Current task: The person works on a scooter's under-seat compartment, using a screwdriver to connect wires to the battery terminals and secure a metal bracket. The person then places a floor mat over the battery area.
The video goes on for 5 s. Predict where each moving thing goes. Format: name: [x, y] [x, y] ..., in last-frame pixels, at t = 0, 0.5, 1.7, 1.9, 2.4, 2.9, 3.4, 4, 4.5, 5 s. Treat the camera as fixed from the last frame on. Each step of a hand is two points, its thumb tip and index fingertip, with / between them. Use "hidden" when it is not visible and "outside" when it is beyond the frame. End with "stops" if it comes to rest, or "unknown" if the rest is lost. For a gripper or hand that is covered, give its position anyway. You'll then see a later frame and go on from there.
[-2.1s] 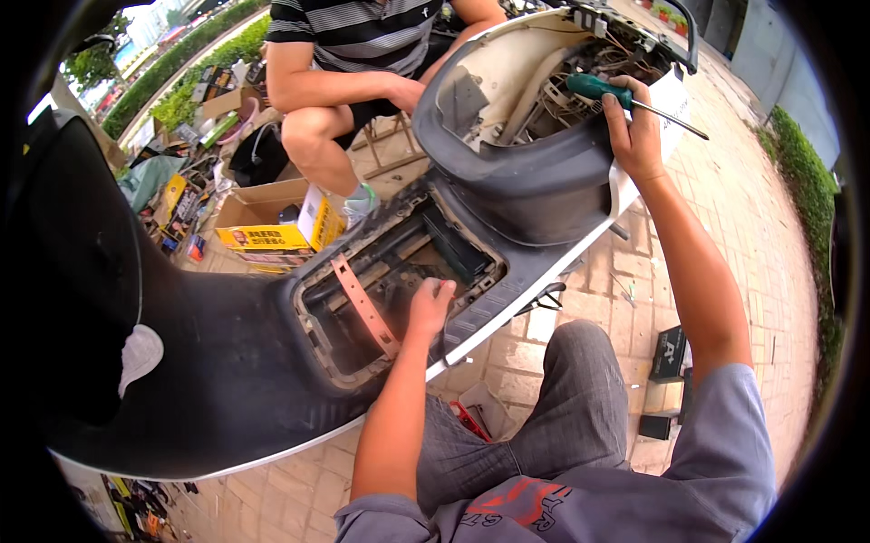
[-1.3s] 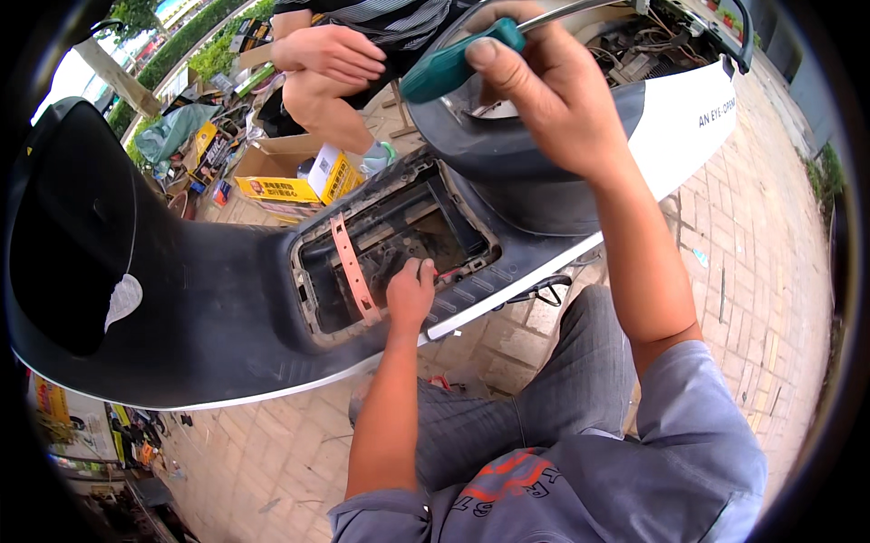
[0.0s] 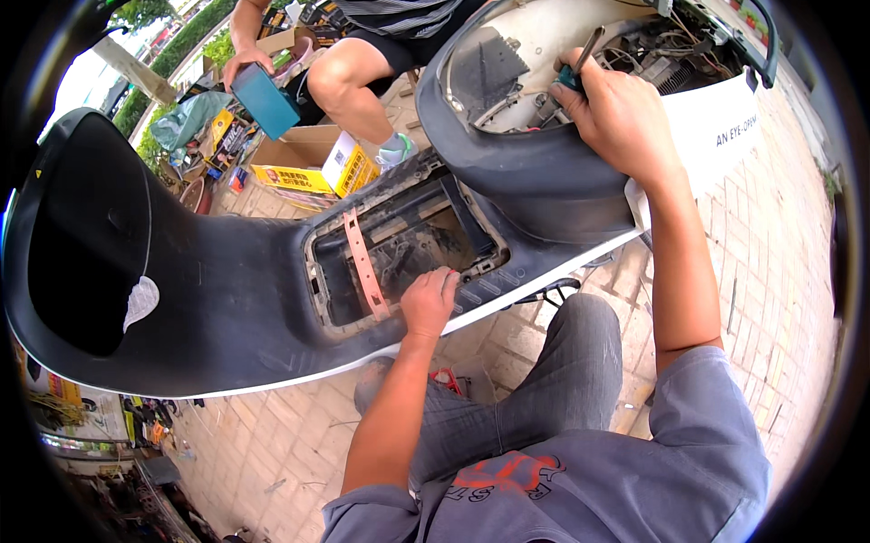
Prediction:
green-handled screwdriver: [572, 75] [574, 74] [573, 73] [573, 73] [575, 72] [653, 230] [666, 70] [671, 66] stops
left hand: [455, 275]/[449, 273] [466, 290]/[457, 281] [466, 291]/[457, 281] [467, 291]/[457, 281] [464, 290]/[456, 279] [436, 250]/[433, 252] [425, 234]/[442, 239] [453, 288]/[443, 295] [460, 292]/[459, 303] [443, 279]/[431, 284]
right hand: [558, 87]/[578, 70] [559, 87]/[583, 73] [558, 88]/[580, 72] [559, 89]/[581, 73] [559, 87]/[581, 72] [647, 254]/[657, 190] [654, 73]/[648, 46] [673, 70]/[665, 38] [675, 73]/[664, 44] [680, 75]/[672, 44]

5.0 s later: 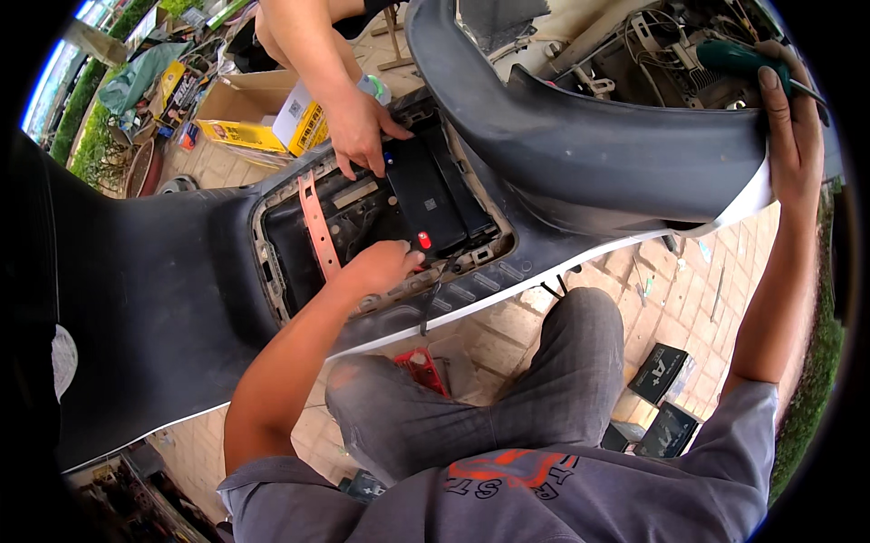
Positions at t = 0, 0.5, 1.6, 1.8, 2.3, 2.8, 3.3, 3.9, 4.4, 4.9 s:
green-handled screwdriver: [764, 68] [814, 257] [444, 245] [437, 231] [443, 229] [439, 226] [440, 224] [439, 225] [440, 225] [455, 226]
wire with red ring terminal: [419, 265] [437, 249] hidden hidden [421, 237] [419, 236] [420, 235] [421, 238] stops
left hand: [421, 257]/[405, 260] [442, 251]/[435, 245] [418, 239]/[422, 238] [411, 233]/[418, 231] [369, 237]/[378, 234] [405, 240]/[409, 233] [417, 242]/[414, 238] [419, 247]/[418, 242] [418, 245]/[416, 241] [415, 226]/[413, 220]
right hand: [772, 80]/[761, 40] [811, 283]/[810, 217] [430, 256]/[436, 252] [423, 243]/[429, 240] [420, 237]/[426, 234] [419, 236]/[423, 235] [424, 240]/[425, 236] [426, 240]/[425, 237] [427, 241]/[427, 236] [441, 238]/[443, 218]

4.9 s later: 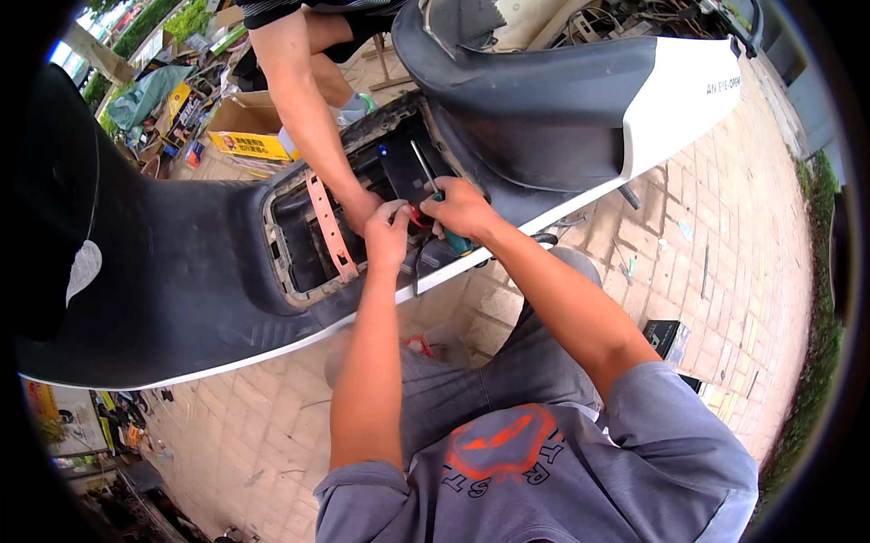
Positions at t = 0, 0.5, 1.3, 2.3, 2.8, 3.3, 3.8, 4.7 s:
green-handled screwdriver: [439, 198] [464, 210] [444, 192] [432, 173] [407, 167] [412, 172] [416, 166] [416, 176]
left hand: [406, 205]/[404, 202] [407, 203]/[407, 200] [405, 208]/[411, 202] [418, 213]/[414, 200] [426, 215]/[412, 202] [424, 213]/[413, 208] [424, 213]/[416, 207] [305, 275]/[298, 258]
right hand: [427, 207]/[428, 194] [462, 195]/[435, 193] [421, 204]/[418, 206] [418, 195]/[421, 197] [402, 194]/[413, 188] [403, 196]/[410, 192] [407, 194]/[417, 191] [403, 202]/[415, 199]

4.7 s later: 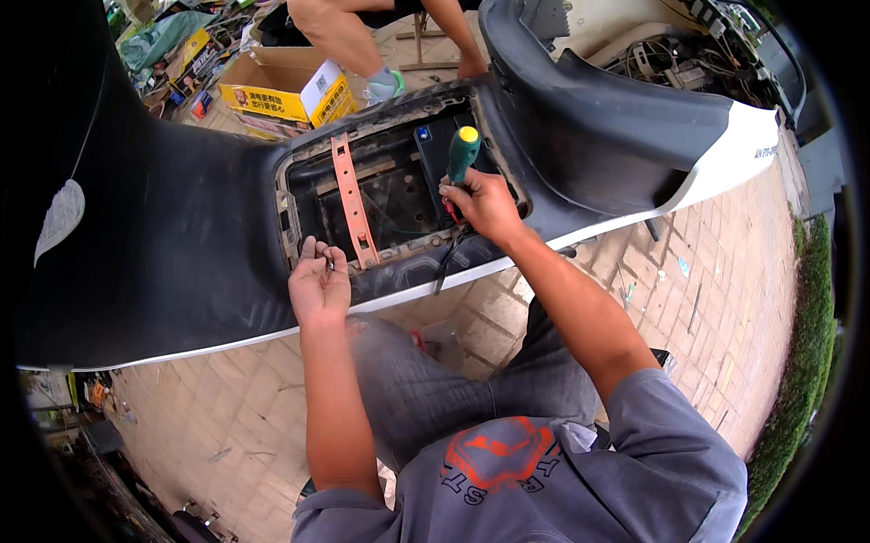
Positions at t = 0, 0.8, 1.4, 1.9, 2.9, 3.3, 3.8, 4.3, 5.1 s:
green-handled screwdriver: [458, 168] [508, 212] [514, 228] [508, 229] [505, 227] [497, 226] [497, 211] [533, 242] [527, 300]
left hand: [318, 253]/[312, 233] [409, 227]/[400, 189] [432, 231]/[424, 193] [417, 236]/[409, 184] [416, 231]/[409, 186] [376, 216]/[377, 205] [360, 249]/[361, 247] [340, 285]/[327, 265] [394, 301]/[410, 298]
right hand: [440, 193]/[452, 192] [482, 196]/[481, 183] [480, 208]/[476, 193] [476, 209]/[475, 191] [475, 204]/[475, 192] [472, 212]/[474, 193] [470, 203]/[471, 196] [490, 234]/[482, 230] [470, 309]/[458, 302]

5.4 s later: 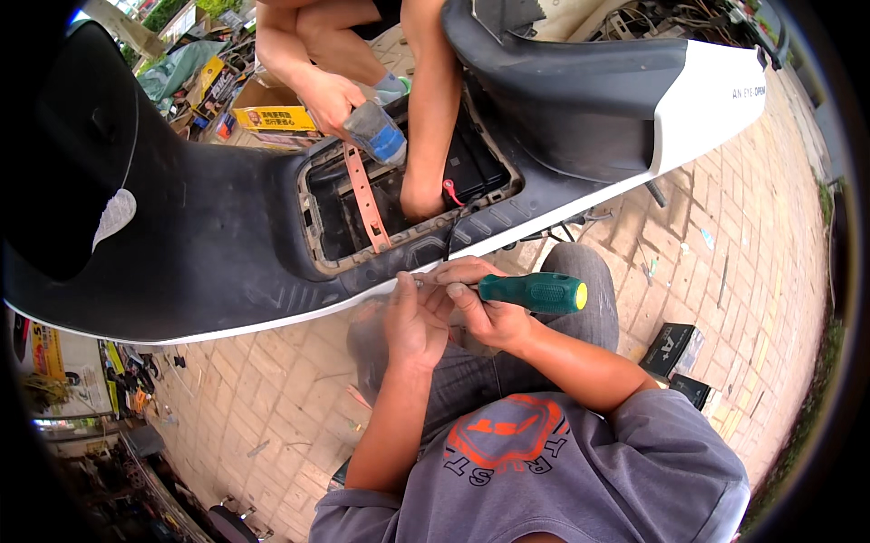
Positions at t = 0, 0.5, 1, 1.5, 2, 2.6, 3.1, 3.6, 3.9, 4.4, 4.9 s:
green-handled screwdriver: [503, 289] [500, 288] [511, 261] [511, 274] [554, 210] [545, 203] [537, 203] stops
left hand: [399, 274]/[426, 272] [400, 271]/[436, 267] [408, 276]/[439, 265] [415, 279]/[438, 266] [352, 227]/[356, 230] [360, 226]/[362, 229] [368, 201]/[362, 187] [328, 191]/[333, 195] [418, 186]/[419, 177] [428, 188]/[430, 172] [426, 188]/[428, 174]
right hand: [451, 289]/[442, 281] [448, 290]/[439, 283] [444, 283]/[438, 275] [453, 287]/[439, 277] [497, 187]/[492, 178] [493, 178]/[487, 170] stops

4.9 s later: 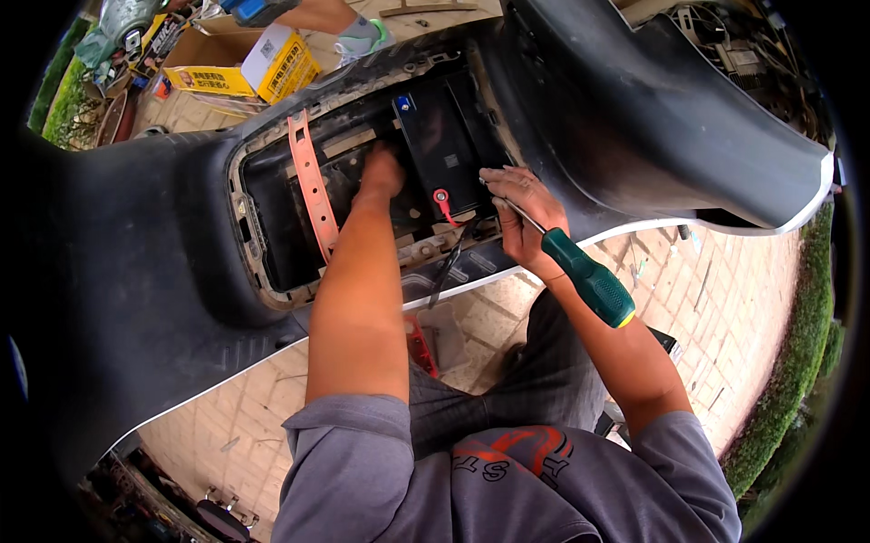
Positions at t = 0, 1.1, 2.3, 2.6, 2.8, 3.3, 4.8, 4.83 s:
green-handled screwdriver: [561, 248] [548, 242] [536, 247] [528, 231] [544, 221] [560, 260] [562, 274] [562, 267]
left hand: [396, 163]/[399, 145] [394, 194]/[395, 174] [371, 184]/[363, 184] [405, 182]/[385, 173] [408, 191]/[406, 188] [426, 224]/[426, 195] [464, 256]/[432, 211] [460, 255]/[428, 212]
right hand: [498, 194]/[493, 185] [491, 196]/[487, 184] [490, 198]/[486, 188] [486, 194]/[485, 184] [488, 190]/[489, 178] [469, 252]/[460, 233] [492, 221]/[490, 202] [495, 214]/[493, 195]

